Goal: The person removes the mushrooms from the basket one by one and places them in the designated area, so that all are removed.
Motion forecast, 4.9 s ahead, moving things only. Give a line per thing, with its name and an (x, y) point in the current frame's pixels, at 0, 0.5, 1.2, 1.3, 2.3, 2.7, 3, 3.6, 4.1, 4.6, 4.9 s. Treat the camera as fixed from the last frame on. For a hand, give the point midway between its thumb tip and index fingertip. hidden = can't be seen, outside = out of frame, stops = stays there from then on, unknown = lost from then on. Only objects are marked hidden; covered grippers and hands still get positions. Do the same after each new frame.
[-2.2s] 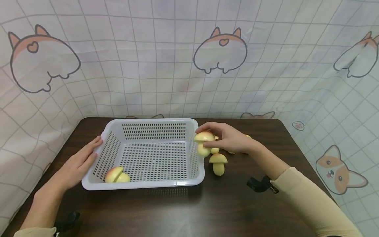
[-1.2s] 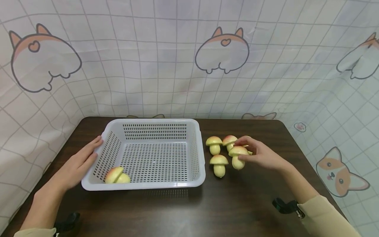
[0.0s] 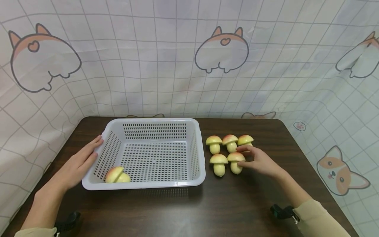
yellow toy mushroom: (117, 176) (117, 176) (117, 176) (117, 176) (117, 176) (117, 176) (117, 176) (122, 176) (127, 175) (130, 165) (135, 157)
right hand: (234, 155) (239, 150) (215, 127) (206, 126) (138, 146) (128, 158) (124, 166) (123, 174) (124, 176) (126, 165) (131, 157)

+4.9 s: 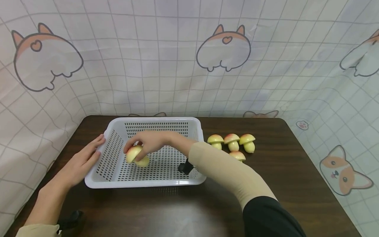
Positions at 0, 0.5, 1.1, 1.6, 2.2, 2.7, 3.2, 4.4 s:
yellow toy mushroom: (137, 156) (149, 148) (171, 142) (193, 137) (217, 138) (237, 143) (251, 149) (256, 161)
right hand: (133, 156) (144, 148) (165, 141) (188, 134) (211, 134) (232, 138) (246, 143) (250, 155)

